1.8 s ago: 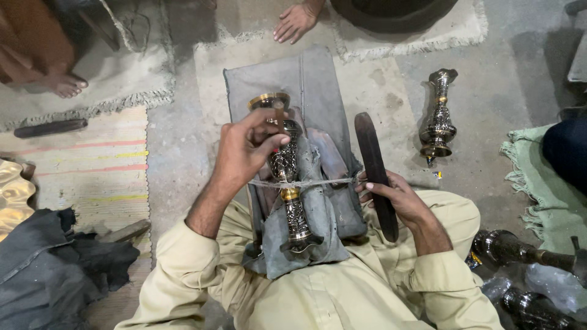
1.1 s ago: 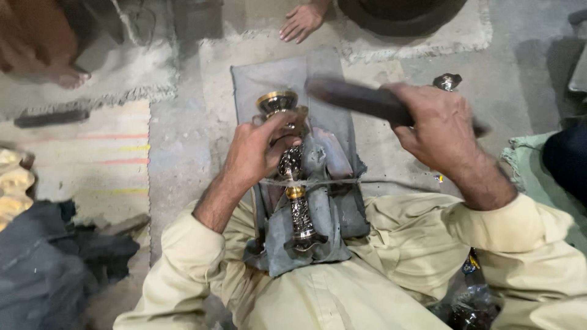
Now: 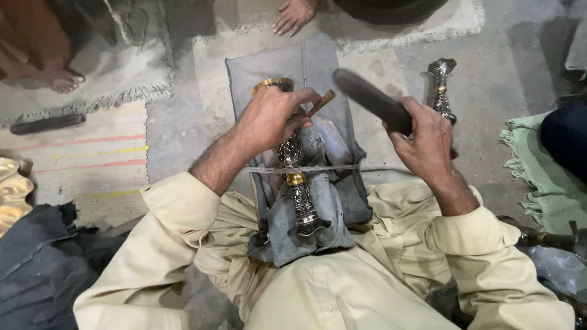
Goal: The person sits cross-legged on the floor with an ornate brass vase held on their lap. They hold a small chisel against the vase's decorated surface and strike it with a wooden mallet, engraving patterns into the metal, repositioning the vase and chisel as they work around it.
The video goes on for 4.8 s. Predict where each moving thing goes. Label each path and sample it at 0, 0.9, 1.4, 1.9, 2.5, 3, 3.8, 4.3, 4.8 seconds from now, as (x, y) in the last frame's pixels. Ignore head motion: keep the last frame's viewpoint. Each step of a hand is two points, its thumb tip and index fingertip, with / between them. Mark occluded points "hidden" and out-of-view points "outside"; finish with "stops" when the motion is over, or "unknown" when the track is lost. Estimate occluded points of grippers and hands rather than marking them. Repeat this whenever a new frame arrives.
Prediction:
dark wooden mallet stick: (394, 114) (408, 100) (400, 123) (401, 111) (389, 112) (409, 98) (420, 90) (409, 109) (404, 97)
right hand: (386, 124)/(392, 103) (388, 125)/(398, 104) (394, 128)/(401, 108) (395, 123)/(398, 99) (374, 126)/(388, 104) (394, 117)/(400, 89) (403, 113)/(415, 80) (404, 120)/(405, 96) (384, 108)/(397, 90)

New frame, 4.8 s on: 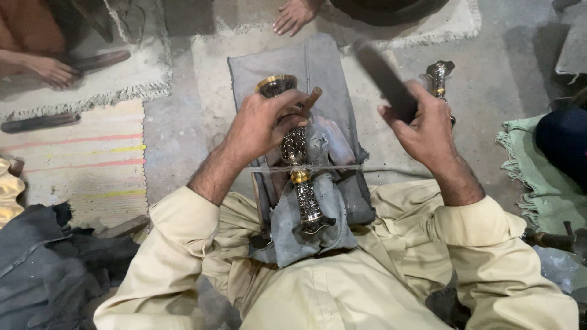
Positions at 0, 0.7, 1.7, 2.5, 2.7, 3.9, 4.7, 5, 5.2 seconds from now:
small metal chisel: (309, 103) (313, 103) (315, 109) (283, 99) (290, 107) (291, 104) (288, 106) (283, 102) (275, 100)
dark wooden mallet stick: (402, 99) (404, 92) (408, 101) (400, 98) (387, 99) (390, 51) (409, 56) (422, 52) (382, 64)
left hand: (303, 123)/(306, 101) (307, 121)/(309, 100) (310, 127)/(315, 104) (292, 117)/(286, 92) (295, 123)/(288, 100) (296, 119)/(288, 96) (298, 120)/(291, 98) (292, 113)/(285, 91) (288, 114)/(279, 95)
right hand: (383, 110)/(395, 92) (402, 109)/(399, 88) (412, 111)/(409, 93) (391, 121)/(401, 106) (380, 122)/(390, 104) (388, 64)/(380, 37) (400, 63)/(395, 46) (404, 61)/(392, 46) (390, 83)/(386, 52)

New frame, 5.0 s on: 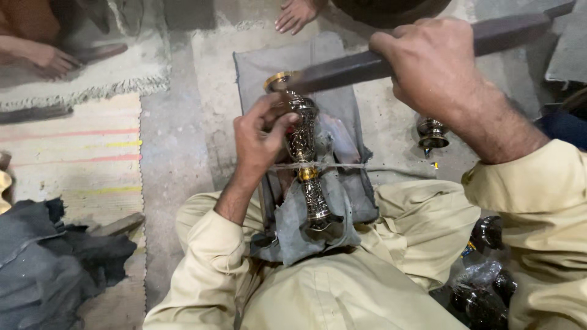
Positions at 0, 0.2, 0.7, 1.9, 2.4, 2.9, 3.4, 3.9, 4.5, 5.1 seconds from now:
small metal chisel: (283, 101) (275, 99) (296, 107) (303, 114) (300, 105) (289, 115) (289, 114) (290, 115) stops
dark wooden mallet stick: (422, 55) (382, 66) (405, 67) (420, 68) (409, 56) (391, 72) (403, 50) (414, 41) (414, 50) (406, 37)
left hand: (292, 112)/(285, 90) (287, 114)/(279, 94) (300, 123)/(292, 100) (299, 124)/(299, 103) (301, 121)/(296, 100) (288, 127)/(286, 105) (292, 126)/(287, 110) stops
right hand: (403, 64)/(392, 49) (390, 85)/(386, 55) (398, 78)/(389, 57) (407, 78)/(401, 52) (415, 64)/(412, 47) (395, 88)/(390, 61) (381, 59)/(369, 46) (390, 50)/(376, 37) (385, 63)/(374, 45) (384, 41)/(365, 30)

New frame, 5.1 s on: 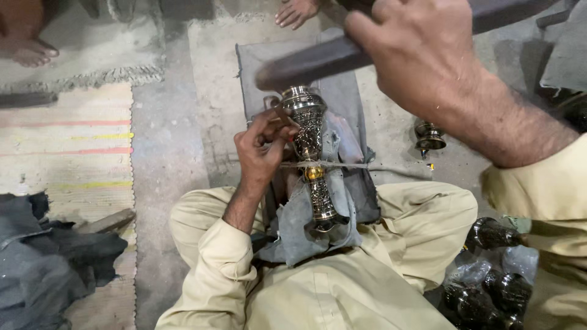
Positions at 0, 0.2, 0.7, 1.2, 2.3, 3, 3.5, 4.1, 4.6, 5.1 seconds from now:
small metal chisel: (284, 116) (279, 112) (319, 110) (323, 118) (327, 127) (330, 129) (331, 135) (331, 139) (332, 144) (332, 149)
dark wooden mallet stick: (408, 37) (420, 44) (388, 153) (399, 144) (427, 130) (412, 143) (379, 183) (396, 177) (429, 177) (427, 181)
left hand: (286, 126)/(283, 107) (287, 123)/(278, 106) (313, 127)/(321, 105) (315, 133)/(318, 114) (316, 133)/(326, 122) (318, 141)/(328, 124) (319, 148)/(330, 132) (318, 148)/(333, 136) (316, 149)/(336, 133) (319, 154)/(331, 143)
right hand: (386, 40)/(368, 28) (392, 52)/(379, 44) (372, 175)/(374, 158) (397, 146)/(405, 127) (413, 139)/(424, 123) (404, 152)/(418, 131) (362, 197)/(368, 181) (385, 187)/(406, 166) (395, 180)/(415, 166) (392, 186)/(409, 167)

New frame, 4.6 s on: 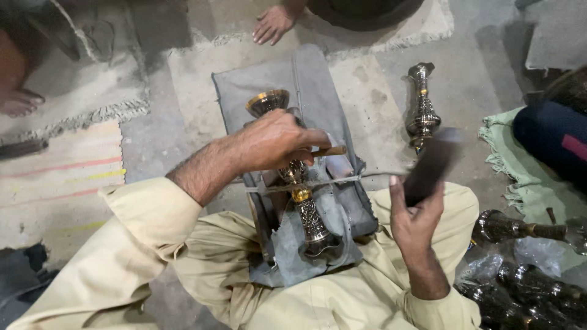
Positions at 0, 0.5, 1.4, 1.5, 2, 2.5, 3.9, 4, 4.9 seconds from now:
small metal chisel: (326, 152) (326, 158) (329, 153) (329, 155) (299, 118) (267, 149) (267, 151) (274, 144) (281, 141)
dark wooden mallet stick: (427, 174) (426, 178) (404, 179) (430, 176) (382, 184) (356, 136) (364, 69) (350, 69) (366, 63)
left hand: (310, 159)/(328, 142) (314, 164)/(325, 152) (317, 164)/(332, 148) (314, 160)/(331, 145) (300, 141)/(302, 117) (281, 150)/(267, 136) (282, 149)/(268, 134) (285, 148)/(271, 132) (290, 148)/(278, 134)
right hand: (394, 181)/(413, 164) (391, 187)/(406, 166) (387, 186)/(402, 174) (391, 184)/(409, 169) (379, 204)/(385, 183) (352, 151)/(357, 136) (351, 80)/(337, 67) (353, 74)/(339, 55) (370, 69)/(359, 53)

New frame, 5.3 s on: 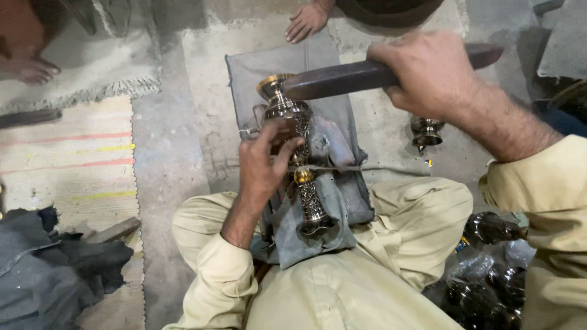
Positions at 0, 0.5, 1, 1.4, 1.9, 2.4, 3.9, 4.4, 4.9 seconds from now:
small metal chisel: (289, 130) (287, 129) (286, 131) (288, 128) (294, 130) (280, 118) (284, 129) stops
dark wooden mallet stick: (393, 72) (380, 70) (387, 66) (396, 60) (399, 64) (387, 92) (383, 92) (376, 80) (383, 76)
left hand: (294, 138)/(285, 119) (295, 138)/(282, 122) (295, 138)/(282, 120) (296, 139)/(283, 120) (301, 139)/(291, 122) (287, 133)/(280, 114) (286, 141)/(282, 118) (282, 142)/(282, 119) (287, 145)/(285, 122)
right hand: (395, 88)/(383, 65) (386, 79)/(375, 64) (382, 75)/(372, 60) (382, 75)/(374, 53) (391, 70)/(385, 55) (391, 107)/(388, 88) (386, 99)/(380, 81) (384, 96)/(381, 74) (397, 95)/(391, 74)

